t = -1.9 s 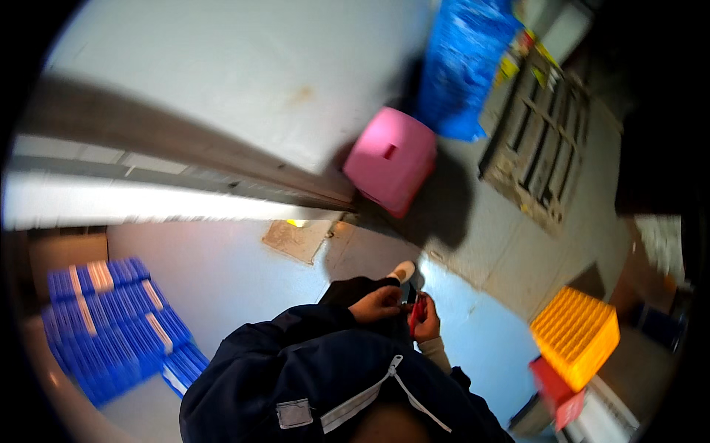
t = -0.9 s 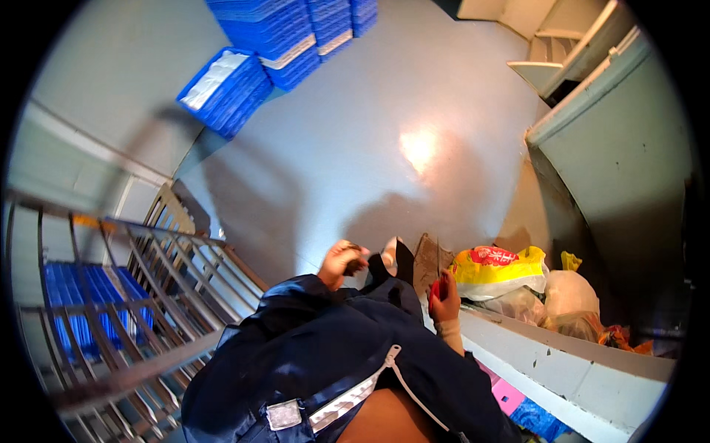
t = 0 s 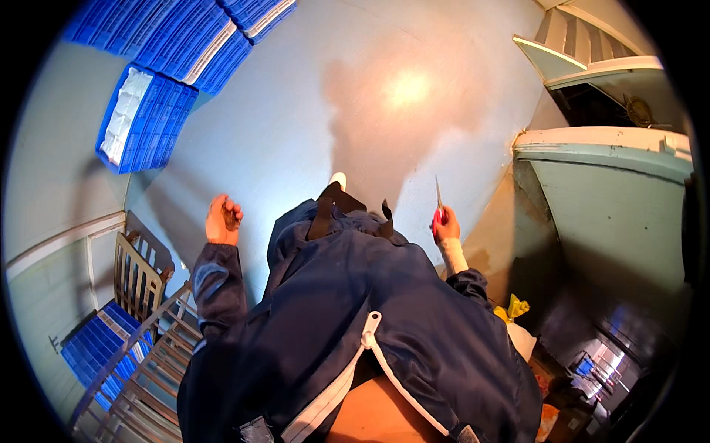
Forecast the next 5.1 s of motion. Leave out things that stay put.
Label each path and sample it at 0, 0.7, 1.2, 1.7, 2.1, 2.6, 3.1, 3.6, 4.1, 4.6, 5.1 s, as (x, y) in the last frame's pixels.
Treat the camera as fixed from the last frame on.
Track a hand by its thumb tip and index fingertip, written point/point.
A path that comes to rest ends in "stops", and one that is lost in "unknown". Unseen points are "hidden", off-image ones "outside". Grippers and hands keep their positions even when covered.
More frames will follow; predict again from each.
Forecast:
red-handled scissors: (440, 208) (482, 112) (480, 22) outside outside outside outside hidden hidden hidden hidden
handful of dried mushrooms: (231, 218) outside hidden hidden hidden hidden hidden hidden hidden hidden hidden
left hand: (222, 198)/(226, 200) outside outside unknown
right hand: (432, 219)/(439, 207) (477, 110)/(479, 113) (479, 21)/(479, 24) outside outside outside outside unknown

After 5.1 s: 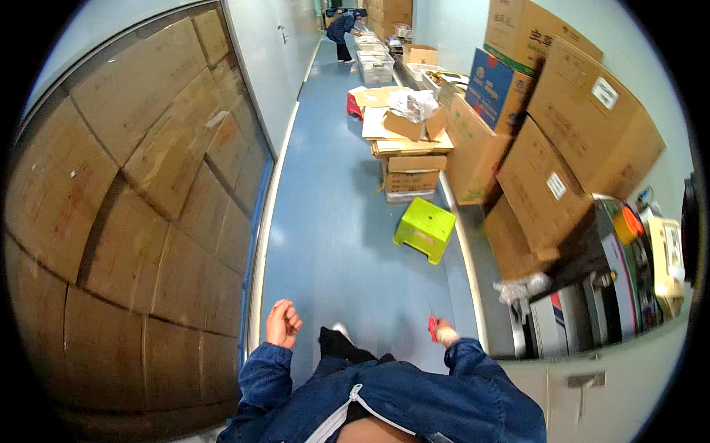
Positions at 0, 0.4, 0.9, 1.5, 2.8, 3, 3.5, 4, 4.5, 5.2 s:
red-handled scissors: (432, 319) (387, 251) (357, 158) (333, 109) (358, 82) (364, 85) (386, 88) (390, 83) (392, 68) (386, 63)
handful of dried mushrooms: hidden hidden (273, 149) hidden (323, 57) (331, 58) hidden hidden hidden hidden
left hand: (292, 300)/(292, 303) (259, 219)/(259, 223) (272, 139)/(273, 141) (272, 96)/(271, 97) (326, 55)/(327, 56) (333, 56)/(335, 56) (348, 67)/(347, 69) (340, 74)/(339, 76) (355, 68)/(353, 70) (356, 56)/(354, 57)
right hand: (433, 327)/(437, 326) (388, 258)/(395, 252) (354, 161)/(360, 160) (329, 110)/(336, 110) (353, 82)/(360, 83) (358, 84)/(365, 86) (378, 87)/(385, 90) (382, 81)/(389, 84) (388, 67)/(394, 69) (383, 60)/(387, 64)

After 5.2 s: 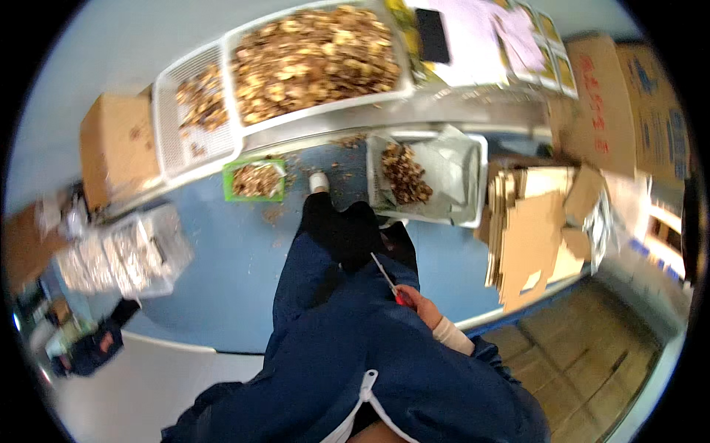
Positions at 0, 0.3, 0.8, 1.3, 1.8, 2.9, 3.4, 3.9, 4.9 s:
red-handled scissors: (395, 290) (403, 282) (423, 180) (402, 196) (345, 223) (438, 206) (446, 210) (435, 206) (411, 181)
handful of dried mushrooms: hidden hidden (263, 261) (273, 217) (258, 237) hidden hidden (409, 176) hidden
left hand: (275, 353)/(276, 354) (265, 354)/(262, 355) (269, 265)/(266, 265) (272, 223)/(279, 212) (256, 230)/(259, 225) (376, 166)/(378, 164) (381, 164)/(392, 160) (411, 186)/(415, 175) (400, 188)/(400, 186)
right hand: (395, 309)/(396, 285) (397, 298)/(402, 276) (422, 191)/(426, 174) (402, 206)/(406, 188) (348, 233)/(345, 216) (426, 213)/(441, 203) (433, 217)/(446, 207) (426, 206)/(439, 197) (403, 187)/(410, 176)

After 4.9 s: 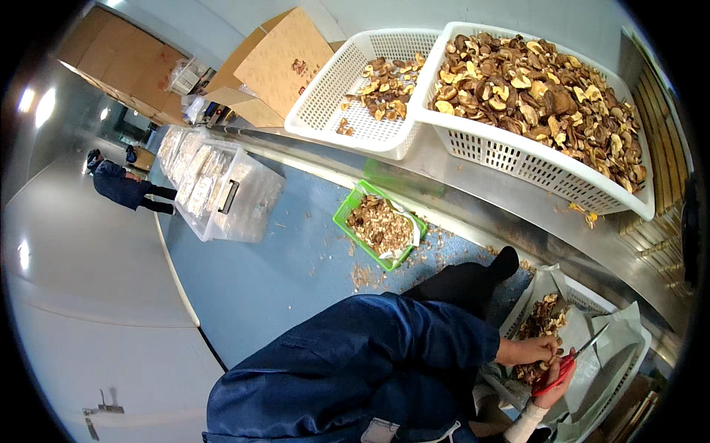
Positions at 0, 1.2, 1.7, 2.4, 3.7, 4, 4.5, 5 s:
red-handled scissors: (570, 358) (583, 357) (578, 360) (557, 351) (383, 272) (404, 260) stops
small green basket of mushroom trimmings: (380, 226) (380, 226) (380, 226) (380, 226) (380, 226) (384, 228) (389, 225) (394, 251)
handful of dried mushrooms: hidden (557, 349) (563, 346) (554, 336) (356, 266) (370, 267) (387, 268) (402, 297)
left hand: (551, 359)/(553, 356) (572, 337)/(571, 346) (575, 338)/(575, 340) (570, 330)/(571, 327) (360, 250)/(361, 254) (368, 257)/(369, 262) (390, 254)/(388, 260) (405, 283)/(404, 288)
right hand: (559, 360)/(571, 349) (569, 362)/(587, 349) (561, 361)/(583, 354) (542, 356)/(565, 344) (373, 274)/(389, 275) (391, 266)/(404, 264) (395, 263)/(406, 258) (396, 264)/(407, 258)

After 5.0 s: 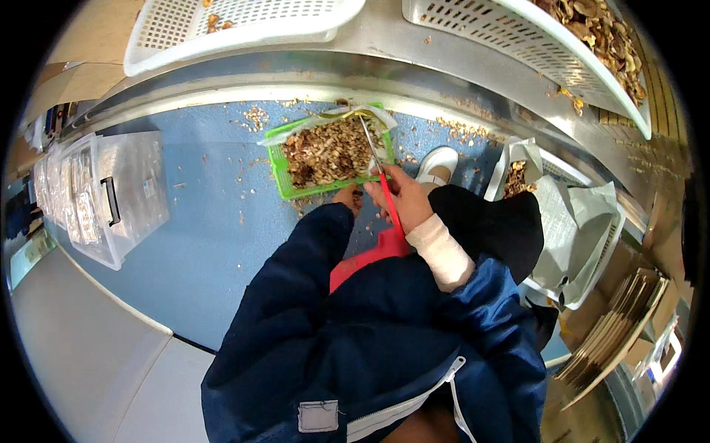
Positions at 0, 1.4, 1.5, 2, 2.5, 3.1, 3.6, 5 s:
red-handled scissors: (380, 171) (391, 176) (386, 181) (372, 201) (372, 200) (389, 185) (403, 174) (403, 167)
small green basket of mushroom trimmings: (330, 152) (357, 185) stops
handful of dried mushrooms: (357, 199) (342, 203) (336, 203) (327, 193) (318, 181) (323, 192) (367, 173) (366, 202)
left hand: (354, 182)/(355, 188) (348, 183)/(349, 179) (340, 182)/(340, 177) (338, 184)/(332, 168) (336, 181)/(324, 158) (323, 167)/(330, 152) (351, 150)/(368, 144) (366, 187)/(366, 182)
right hand: (370, 187)/(377, 171) (377, 197)/(388, 170) (371, 204)/(387, 171) (361, 232)/(369, 189) (362, 228)/(372, 187) (375, 204)/(389, 171) (385, 198)/(396, 162) (386, 189)/(397, 156)

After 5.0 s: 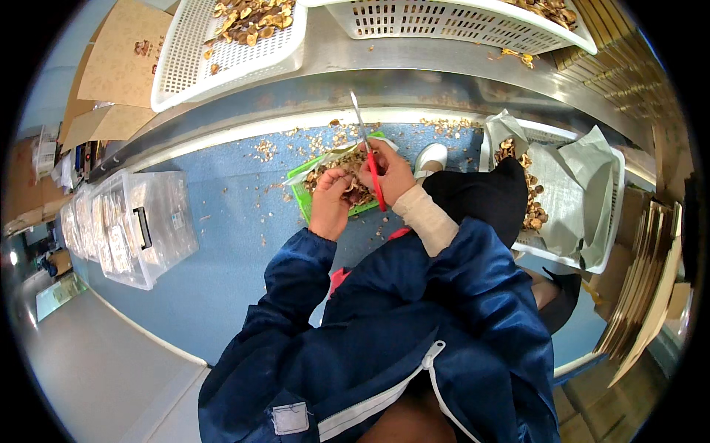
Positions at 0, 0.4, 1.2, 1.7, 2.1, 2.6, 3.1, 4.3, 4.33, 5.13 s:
red-handled scissors: (369, 153) (385, 138) (370, 149) (362, 154) (366, 152) (380, 144) (383, 143) (350, 163) (350, 163) (379, 146)
left hand: (346, 178)/(344, 174) (338, 178)/(337, 172) (339, 181)/(340, 170) (349, 181)/(349, 176) (353, 185)/(351, 177) (335, 176)/(346, 172) (359, 175)/(359, 160) (345, 184)/(348, 176) stops

